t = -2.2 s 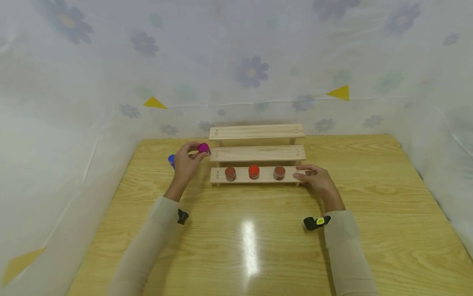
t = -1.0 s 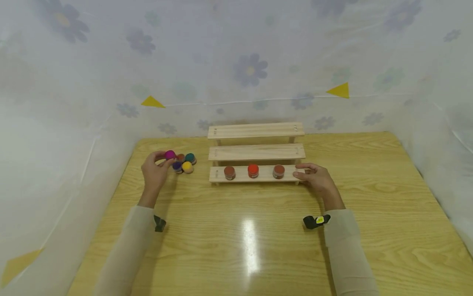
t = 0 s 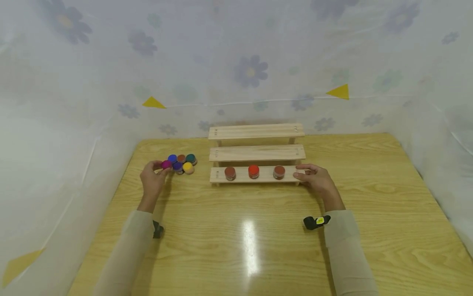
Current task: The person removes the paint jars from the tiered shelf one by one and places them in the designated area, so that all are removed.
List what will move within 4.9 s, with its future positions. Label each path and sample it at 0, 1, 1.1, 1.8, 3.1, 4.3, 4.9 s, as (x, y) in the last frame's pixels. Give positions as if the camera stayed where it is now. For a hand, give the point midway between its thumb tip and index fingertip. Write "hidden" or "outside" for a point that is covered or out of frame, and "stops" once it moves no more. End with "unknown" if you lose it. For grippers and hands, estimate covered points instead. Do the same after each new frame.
brown-lidded paint jar: (231, 173) (231, 173) (231, 173) (231, 173) (231, 173) (228, 173) (208, 168)
left hand: (168, 166) (169, 168) (169, 168) (183, 157) (227, 169) (230, 172) (210, 168)

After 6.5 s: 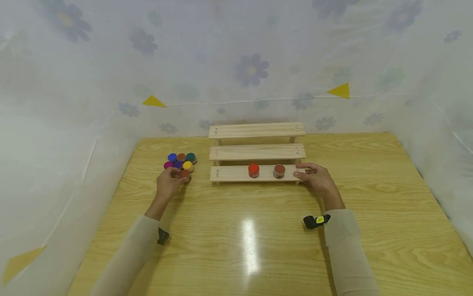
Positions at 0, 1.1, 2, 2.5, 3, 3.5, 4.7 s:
red-lidded paint jar: (253, 170) (253, 170) (253, 170) (253, 170) (253, 170) (254, 170) (236, 168)
left hand: (185, 175) (188, 167) (215, 167) (236, 165) (250, 167) (257, 169) (239, 167)

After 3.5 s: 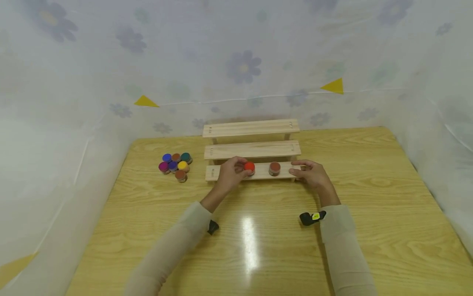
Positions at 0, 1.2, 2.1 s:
red-lidded paint jar: (250, 169) (232, 167) (205, 166)
left hand: (252, 167) (234, 165) (207, 165)

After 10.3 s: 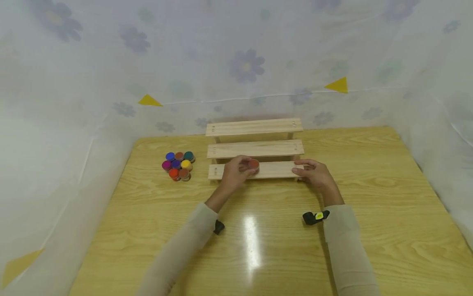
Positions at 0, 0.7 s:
brown-lidded paint jar: (253, 165) (234, 164)
left hand: (256, 165) (237, 165)

